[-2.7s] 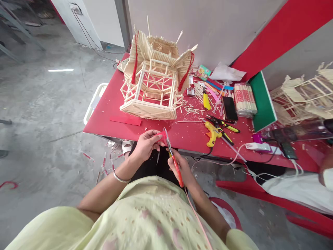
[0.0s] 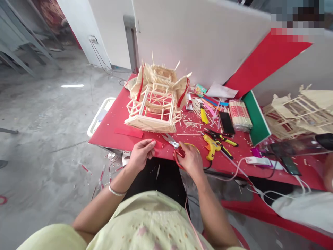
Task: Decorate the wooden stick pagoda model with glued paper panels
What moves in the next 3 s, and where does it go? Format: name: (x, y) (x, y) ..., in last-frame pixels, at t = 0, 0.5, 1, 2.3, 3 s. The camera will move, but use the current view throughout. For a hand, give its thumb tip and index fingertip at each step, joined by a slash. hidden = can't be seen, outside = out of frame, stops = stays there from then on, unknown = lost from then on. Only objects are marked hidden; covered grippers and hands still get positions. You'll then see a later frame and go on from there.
small red paper piece: (158, 146) (164, 133) (159, 91) (166, 137) (153, 145)
left hand: (158, 142)/(154, 143) (163, 131)/(154, 134) (151, 86)/(146, 87) (139, 130)/(136, 132) (147, 146)/(147, 144)
right hand: (177, 153)/(181, 143) (169, 139)/(169, 126) (165, 98)/(168, 88) (171, 144)/(172, 132) (156, 150)/(157, 143)

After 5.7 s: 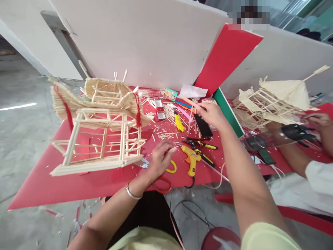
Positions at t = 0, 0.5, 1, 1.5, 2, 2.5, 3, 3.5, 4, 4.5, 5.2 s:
small red paper piece: hidden hidden (108, 183) (108, 183) (108, 183) (108, 183) (115, 180) (77, 197) (49, 199) (79, 200) (118, 201)
peach-colored pen: (193, 108) (149, 218) (107, 216) (102, 209) (102, 215) (127, 211) (135, 197) (110, 188) (88, 183) stops
left hand: (175, 149)/(174, 153) (147, 217)/(147, 211) (108, 220)/(115, 219) (106, 209)/(116, 207) (101, 210)/(110, 203) (102, 206)/(108, 202) (118, 201)/(120, 187) (67, 199)/(72, 198) (42, 211)/(48, 202) (67, 214)/(76, 204) (107, 215)/(108, 199)
right hand: (197, 109)/(195, 109) (149, 219)/(147, 211) (169, 182)/(163, 191) (133, 183)/(138, 184) (118, 212)/(117, 194) (129, 200)/(125, 188) (142, 188)/(138, 174) (108, 195)/(115, 192) (89, 184)/(105, 172) (153, 181)/(157, 168) (114, 212)/(117, 195)

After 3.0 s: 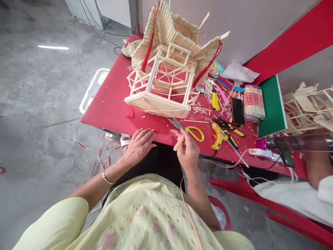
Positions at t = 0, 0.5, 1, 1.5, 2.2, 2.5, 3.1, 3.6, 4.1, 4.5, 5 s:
small red paper piece: (155, 129) (131, 129) (116, 122) (136, 130) (159, 143) (159, 144) (159, 137) (158, 136) stops
peach-colored pen: (179, 142) (160, 130) (138, 123) (140, 122) (140, 122) (140, 122) (140, 122) (140, 122) (140, 122) (135, 119) (166, 144)
left hand: (155, 145)/(158, 136) (127, 127)/(127, 129) (117, 126)/(114, 124) (135, 134)/(135, 132) (157, 147)/(154, 138) (157, 145)/(152, 144) (155, 149)/(158, 139) (153, 150)/(158, 141) (151, 154)/(155, 154) (145, 158)/(154, 159) (145, 150)/(146, 151)
right hand: (181, 140)/(180, 128) (155, 135)/(158, 136) (139, 123)/(147, 121) (186, 140)/(190, 132) (162, 147)/(162, 137) (164, 141)/(163, 142) (166, 133)/(166, 132) (163, 137)/(157, 132) (153, 134)/(150, 130) (141, 122)/(141, 120) (159, 134)/(160, 134)

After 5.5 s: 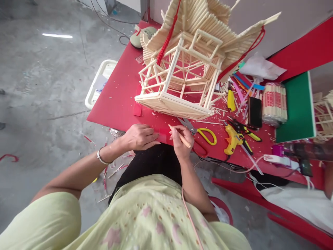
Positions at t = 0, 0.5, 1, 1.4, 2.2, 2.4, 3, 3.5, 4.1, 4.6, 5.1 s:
right hand: (173, 130)/(173, 128) (171, 130)/(172, 130) (170, 130)/(171, 129) (170, 128)/(171, 129) (169, 130)/(171, 131) stops

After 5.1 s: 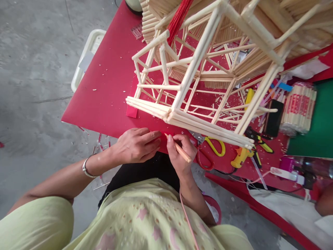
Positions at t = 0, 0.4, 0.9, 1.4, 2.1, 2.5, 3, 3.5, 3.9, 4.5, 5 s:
left hand: (155, 148)/(161, 143) (155, 149)/(160, 143) (152, 154)/(157, 143) stops

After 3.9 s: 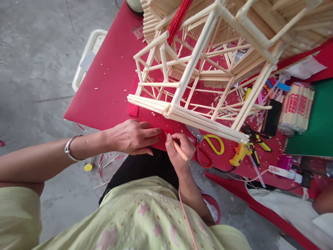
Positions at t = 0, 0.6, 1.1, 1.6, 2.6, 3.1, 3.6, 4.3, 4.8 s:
peach-colored pen: (177, 147) (180, 151) (178, 147) (178, 147) (177, 148) (177, 149) (179, 149) (185, 144) (185, 154)
left hand: (151, 151)/(161, 140) (150, 151)/(160, 139) (151, 152)/(162, 139) (152, 151)/(161, 139) (151, 151)/(159, 139) (151, 151)/(160, 140) (152, 151)/(158, 139) (150, 149)/(150, 140) (159, 152)/(163, 138)
right hand: (169, 136)/(171, 140) (171, 138)/(172, 142) (170, 136)/(171, 139) (169, 136)/(170, 139) (168, 137)/(169, 140) (168, 138)/(169, 141) (171, 137)/(171, 141) (177, 139)/(179, 133) unknown

